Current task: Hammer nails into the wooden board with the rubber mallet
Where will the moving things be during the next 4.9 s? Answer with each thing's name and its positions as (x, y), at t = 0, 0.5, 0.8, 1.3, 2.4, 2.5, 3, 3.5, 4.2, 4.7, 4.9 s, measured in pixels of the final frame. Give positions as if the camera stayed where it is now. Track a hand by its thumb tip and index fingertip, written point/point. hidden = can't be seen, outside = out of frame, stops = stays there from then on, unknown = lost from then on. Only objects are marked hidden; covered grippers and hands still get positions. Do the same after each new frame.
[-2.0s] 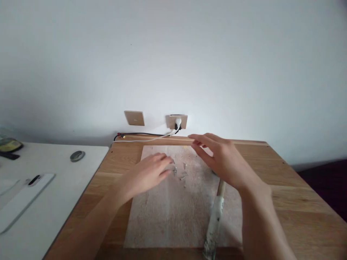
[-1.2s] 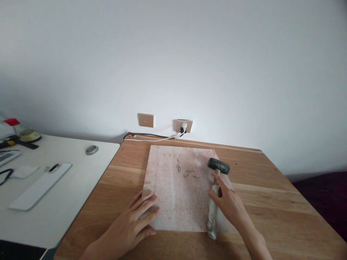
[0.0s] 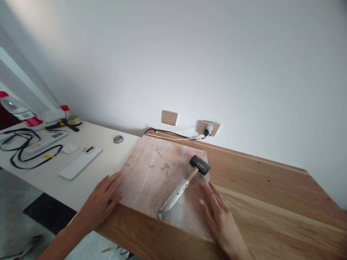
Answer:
rubber mallet: (184, 185) (184, 185) (184, 185) (228, 204) (140, 163) (146, 170) (152, 168) (160, 163) (165, 163) (161, 161) (161, 160)
pale wooden board: (167, 181) (187, 191) (200, 199) (197, 197) stops
small metal nail: hidden hidden hidden hidden (186, 159) (188, 160) (178, 155) (180, 157) stops
small metal nail: hidden hidden hidden hidden hidden hidden hidden hidden hidden (200, 173) (193, 159)
left hand: (120, 193)/(125, 179) (142, 210)/(145, 197) (177, 227)/(177, 210) (230, 233)/(228, 222) (133, 174)/(130, 179) (135, 178)/(132, 182) (144, 176)/(140, 187) (154, 171)/(149, 183) (161, 170)/(157, 178) (158, 169)/(152, 180) (158, 168)/(152, 178)
right hand: (203, 203)/(200, 185) (229, 212)/(227, 202) (249, 220)/(246, 207) (265, 228)/(264, 216) (191, 164)/(184, 161) (193, 164)/(187, 164) (182, 158)/(178, 158) (180, 158)/(179, 158) (199, 167)/(194, 165) (205, 177)/(197, 176) (196, 165)/(189, 161)

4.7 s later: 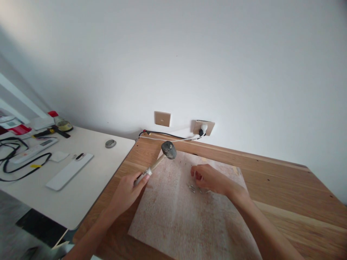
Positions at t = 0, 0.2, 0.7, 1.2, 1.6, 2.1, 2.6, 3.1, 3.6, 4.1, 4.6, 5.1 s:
rubber mallet: (155, 165) (154, 164) (154, 167) (155, 166) (165, 163) (165, 167) (159, 165) (155, 163) (158, 165) (175, 168) (169, 166) (167, 164)
small metal nail: (194, 177) (187, 162) (178, 159) (178, 160) hidden hidden hidden hidden hidden (177, 158) stops
small metal nail: hidden hidden hidden hidden hidden (200, 183) (187, 162) (183, 161) (183, 161) hidden hidden hidden
small metal nail: hidden hidden hidden hidden hidden hidden hidden hidden hidden hidden (191, 190) (195, 161)
left hand: (149, 175)/(144, 187) (149, 174)/(144, 185) (148, 176)/(142, 188) (149, 176)/(143, 188) (158, 173)/(154, 182) (160, 175)/(155, 183) (153, 174)/(150, 185) (151, 172)/(148, 184) (153, 174)/(148, 186) (168, 177)/(164, 182) (164, 175)/(160, 182) (161, 173)/(159, 179)
right hand: (201, 180)/(192, 179) (191, 167)/(183, 163) (184, 162)/(177, 161) (182, 162)/(177, 159) (190, 163)/(186, 155) (204, 186)/(199, 187) (194, 167)/(187, 165) (188, 164)/(182, 163) (186, 164)/(183, 160) (202, 171)/(198, 165) (199, 195)/(195, 200) (198, 163)/(193, 162)

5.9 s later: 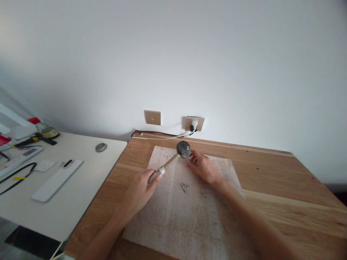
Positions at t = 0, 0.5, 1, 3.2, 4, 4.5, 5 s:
rubber mallet: (168, 164) (172, 166) (169, 166) (174, 167) (181, 168) (183, 168) (186, 169)
small metal nail: (186, 161) hidden hidden hidden (179, 159) stops
small metal nail: hidden hidden (187, 177) hidden hidden hidden (190, 161)
small metal nail: hidden hidden hidden (204, 184) (198, 164) (199, 165) hidden
left hand: (160, 174)/(157, 182) (165, 175)/(162, 182) (162, 175)/(159, 182) (169, 176)/(164, 185) (174, 177)/(168, 186) (176, 176)/(171, 184) (180, 178)/(175, 184)
right hand: (187, 163)/(186, 155) (198, 175)/(193, 173) (192, 181)/(185, 182) (210, 186)/(203, 187) (201, 165)/(199, 164) (200, 165)/(201, 165) (215, 165)/(212, 156)

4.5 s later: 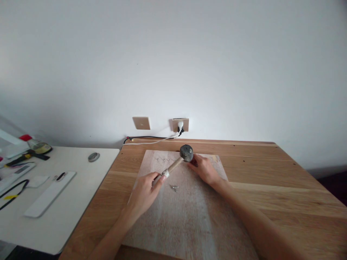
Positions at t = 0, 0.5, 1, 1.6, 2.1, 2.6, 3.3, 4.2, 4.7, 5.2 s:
rubber mallet: (171, 168) (174, 169) (170, 166) (167, 167) (171, 167) (173, 169) (184, 170) (175, 166) (179, 168) (187, 168)
small metal nail: hidden hidden (172, 187) (196, 161) (195, 162) (196, 162) hidden (196, 163) hidden hidden
small metal nail: hidden hidden hidden (176, 191) (176, 191) (176, 191) (176, 191) (207, 161) (204, 164) (204, 166)
left hand: (164, 177)/(161, 185) (168, 178)/(165, 185) (164, 175)/(160, 183) (161, 176)/(159, 185) (164, 177)/(160, 187) (166, 178)/(162, 187) (177, 177)/(173, 185) (170, 175)/(166, 185) (172, 176)/(169, 186) (181, 176)/(176, 185)
right hand: (190, 163)/(190, 164) (202, 162)/(199, 154) (179, 192)/(172, 192) (201, 162)/(195, 163) (199, 163)/(194, 162) (198, 164)/(194, 160) (211, 167)/(209, 162) (210, 161)/(205, 162) (207, 166)/(203, 164) (206, 166)/(204, 164)

